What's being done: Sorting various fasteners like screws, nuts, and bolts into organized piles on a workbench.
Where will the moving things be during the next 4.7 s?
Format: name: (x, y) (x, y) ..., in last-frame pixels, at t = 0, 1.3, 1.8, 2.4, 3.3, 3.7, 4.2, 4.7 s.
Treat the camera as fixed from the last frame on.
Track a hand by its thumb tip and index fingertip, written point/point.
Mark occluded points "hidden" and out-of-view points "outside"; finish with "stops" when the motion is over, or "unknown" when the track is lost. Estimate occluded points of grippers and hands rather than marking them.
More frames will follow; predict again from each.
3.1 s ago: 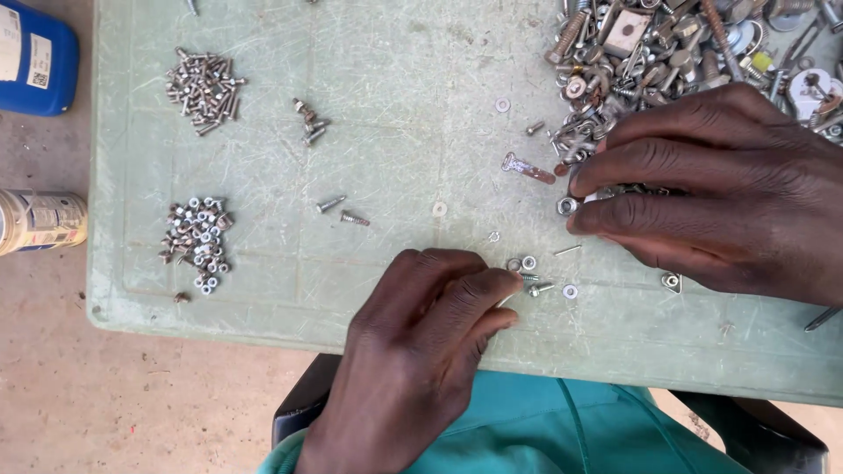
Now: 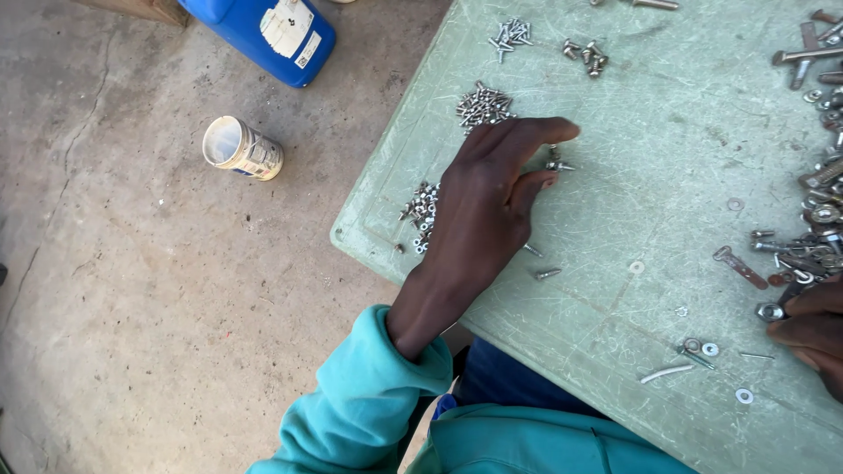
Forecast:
short screw with washer: hidden hidden hidden (771, 281) outside (707, 235) (582, 153) (582, 153)
left hand: (547, 169)/(570, 135) (718, 322)/(817, 319) (742, 304)/(803, 292) (779, 272)/(801, 266) outside (654, 188)/(673, 187) (727, 279)/(783, 268) (790, 355)/(815, 318)
right hand: (785, 342)/(777, 334) outside outside outside outside (837, 338)/(833, 284) outside outside

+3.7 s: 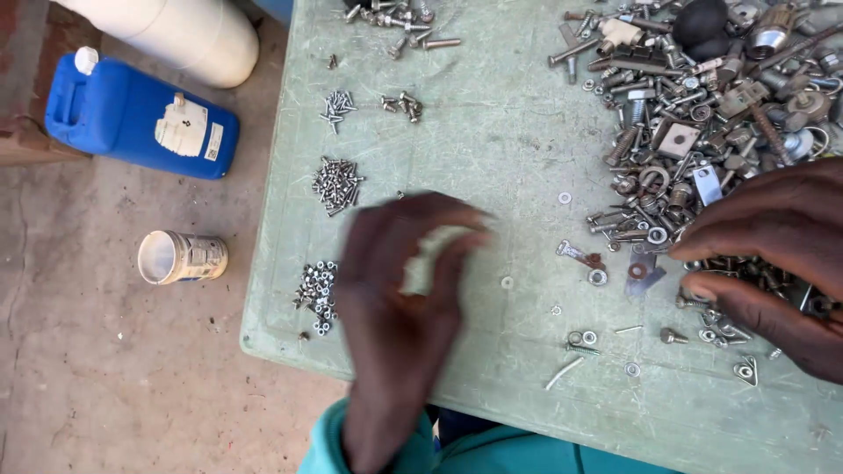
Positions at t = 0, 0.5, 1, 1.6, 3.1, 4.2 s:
short screw with washer: (533, 253) (416, 202) stops
left hand: (473, 228)/(482, 227) (574, 281)/(601, 263) (653, 331)/(657, 291) (660, 319)/(664, 308) (453, 299)/(486, 272) (440, 352)/(462, 327)
right hand: (691, 295)/(670, 248) (727, 255)/(715, 235) (738, 267)/(735, 251) (759, 338)/(734, 329) (754, 284)/(815, 305) (762, 341)/(733, 304)

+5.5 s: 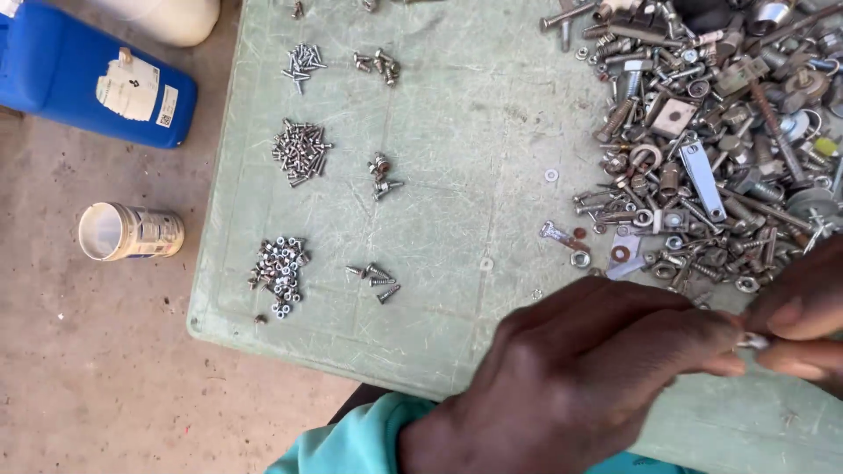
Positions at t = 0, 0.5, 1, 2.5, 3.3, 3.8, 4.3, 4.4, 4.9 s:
silver self-drilling screw: (751, 341) (417, 175) stops
thin greenish screw: (577, 331) (577, 331) (577, 331) (577, 331) (577, 249) stops
translucent plastic strip: (624, 254) (624, 254) (624, 254) (624, 254) (624, 254) (624, 254) (638, 241) (634, 242) (625, 224)
left hand: (673, 336)/(731, 348) (357, 169)/(386, 140) (592, 373)/(615, 336) (425, 284)/(426, 276) (561, 259)/(567, 225) (594, 254)/(582, 224) (548, 217)/(542, 214) (587, 270)/(558, 224) (539, 217)/(534, 206)
right hand: (774, 352)/(771, 317) (771, 247)/(792, 236) outside outside (683, 251)/(643, 265) (660, 237)/(651, 223) (689, 230)/(643, 209) (703, 239)/(639, 203) (734, 239)/(636, 240)

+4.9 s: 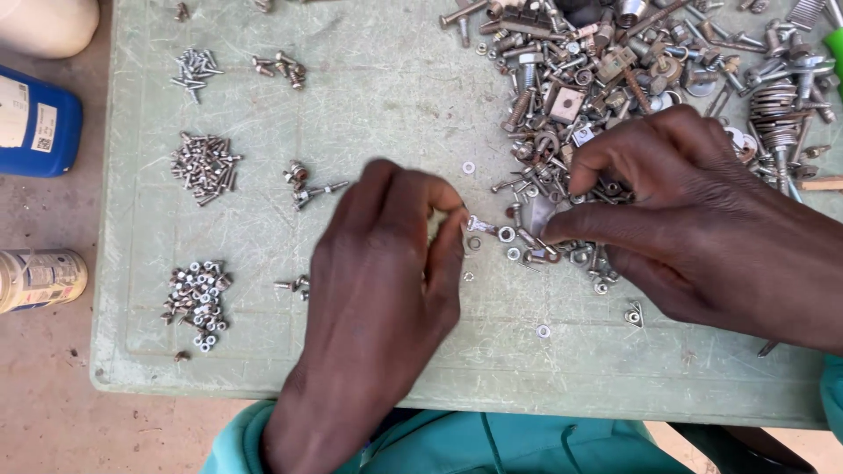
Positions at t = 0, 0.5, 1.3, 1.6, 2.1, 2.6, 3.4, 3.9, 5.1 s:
flat silver metal lever: (584, 136) hidden hidden hidden hidden hidden hidden hidden (609, 147)
small silver bolt: hidden hidden hidden (573, 213) (605, 168) (587, 186) hidden hidden hidden
left hand: (456, 220)/(449, 209) (440, 191)/(450, 128) (359, 198)/(379, 167) (413, 246)/(418, 209) (386, 153)/(425, 103) (414, 163)/(461, 114) (268, 132)/(277, 91) (241, 87)/(260, 36) (481, 173)/(552, 174)
right hand: (623, 219)/(544, 229) (528, 251)/(508, 196) (559, 245)/(549, 224) (581, 230)/(583, 202) (611, 189)/(615, 153) (598, 201)/(594, 165) (619, 179)/(611, 111) (613, 163)/(596, 118) (646, 211)/(622, 187)

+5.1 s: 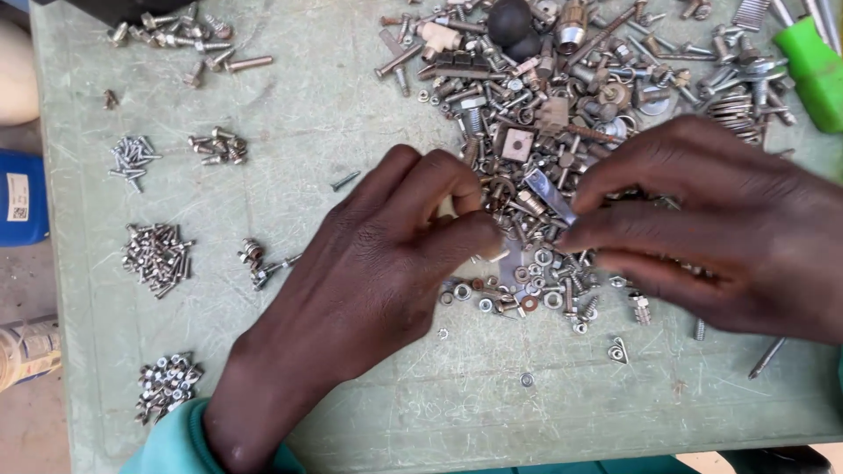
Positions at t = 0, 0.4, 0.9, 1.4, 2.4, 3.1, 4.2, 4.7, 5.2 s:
flat silver metal lever: (551, 196) (557, 198) (564, 201) (566, 214) (556, 187) stops
left hand: (423, 242)/(491, 242) (418, 256)/(481, 257) (439, 230)/(481, 241) (408, 256)/(504, 201) (491, 262)/(518, 232) (489, 303)/(498, 284) (483, 285)/(500, 272) (539, 299)/(540, 277) (544, 298)/(542, 292)
right hand: (595, 261)/(568, 238) (608, 277)/(589, 265) (577, 242)/(564, 228) (581, 247)/(558, 239) (555, 292)/(533, 262) (568, 290)/(547, 261) (563, 295)/(561, 281) (568, 285)/(547, 268) (563, 281)/(560, 270)

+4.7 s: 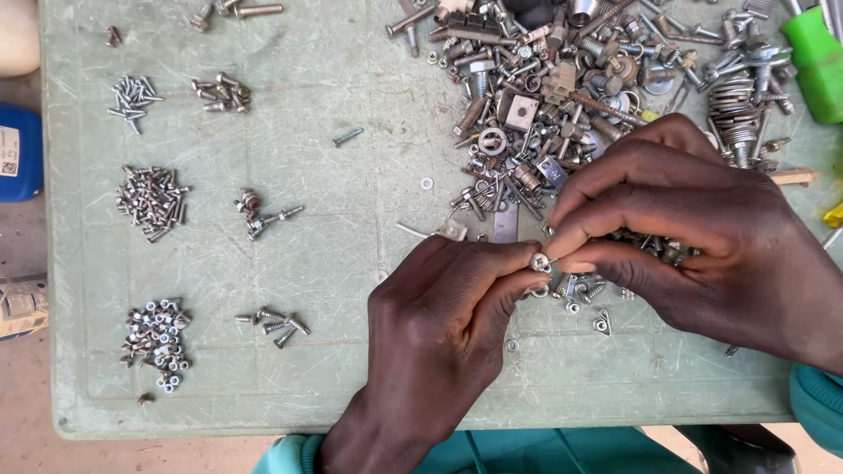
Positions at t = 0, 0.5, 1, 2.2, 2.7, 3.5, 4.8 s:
brownish pan-head screw: hidden hidden hidden (601, 193) (596, 189) (603, 321) (296, 134)
left hand: (537, 273)/(539, 252) (543, 272)/(541, 266) (515, 265)/(520, 259) (550, 278)/(566, 294) (275, 233)/(276, 230) (542, 310)/(566, 293) (423, 271)/(441, 220)
right hand: (567, 262)/(547, 245) (562, 257)/(559, 248) (570, 302)/(568, 265) (616, 203)/(601, 170) (608, 195)/(595, 167) (594, 315)/(609, 284) (585, 277)/(545, 262)

